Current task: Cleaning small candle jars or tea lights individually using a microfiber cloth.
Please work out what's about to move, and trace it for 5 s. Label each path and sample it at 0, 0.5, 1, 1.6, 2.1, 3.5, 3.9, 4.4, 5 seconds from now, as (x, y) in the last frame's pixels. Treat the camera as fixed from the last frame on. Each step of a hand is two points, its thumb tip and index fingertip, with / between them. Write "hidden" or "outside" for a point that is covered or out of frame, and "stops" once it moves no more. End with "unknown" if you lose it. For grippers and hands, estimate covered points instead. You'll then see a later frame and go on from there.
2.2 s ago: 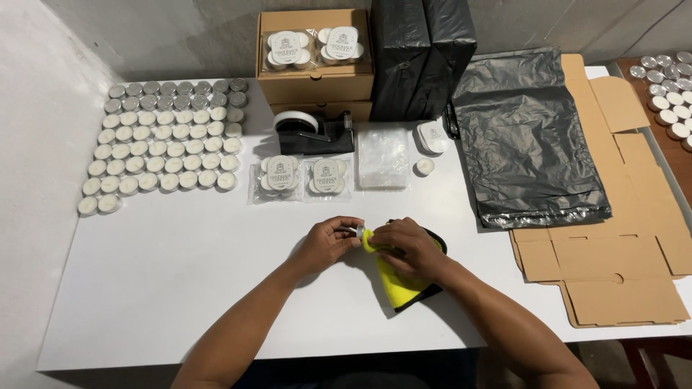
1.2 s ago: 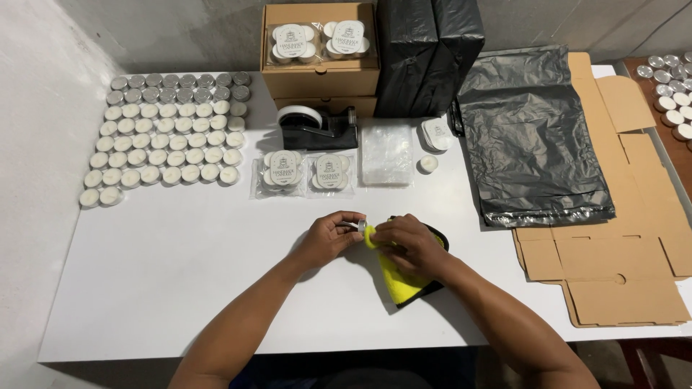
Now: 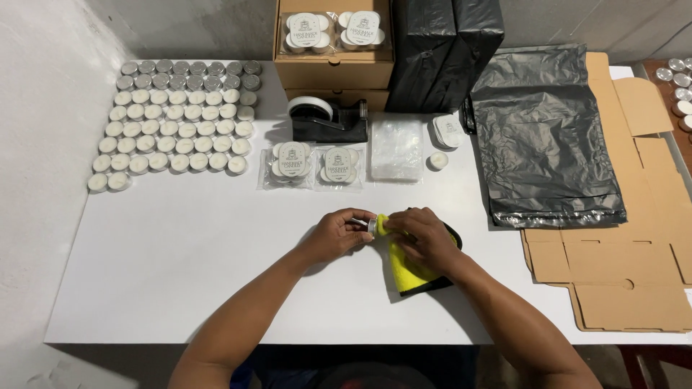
left hand: (370, 244)/(373, 223) (369, 240)/(371, 219) (367, 239)/(370, 219) (368, 234)/(371, 215) (369, 241)/(373, 220) (372, 241)/(374, 221) (373, 234)/(374, 217) (374, 227)/(377, 218) (377, 234)/(376, 218)

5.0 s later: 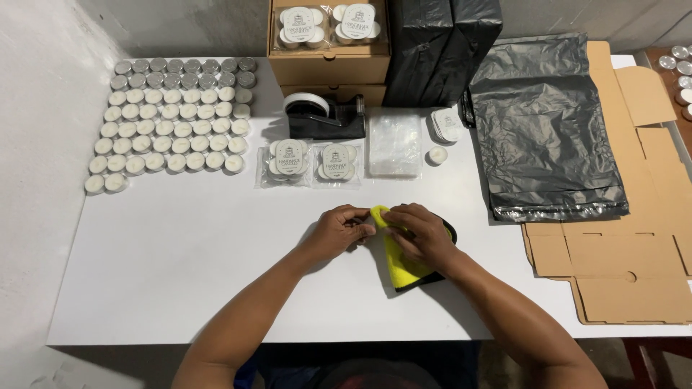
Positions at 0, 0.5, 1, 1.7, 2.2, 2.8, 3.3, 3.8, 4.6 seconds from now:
left hand: (377, 231)/(375, 215) (372, 239)/(374, 215) (374, 243)/(373, 212) (376, 242)/(373, 208) (375, 242)/(375, 212) (374, 248)/(373, 219) (373, 248)/(373, 219) (372, 250)/(375, 220) (371, 242)/(373, 215)

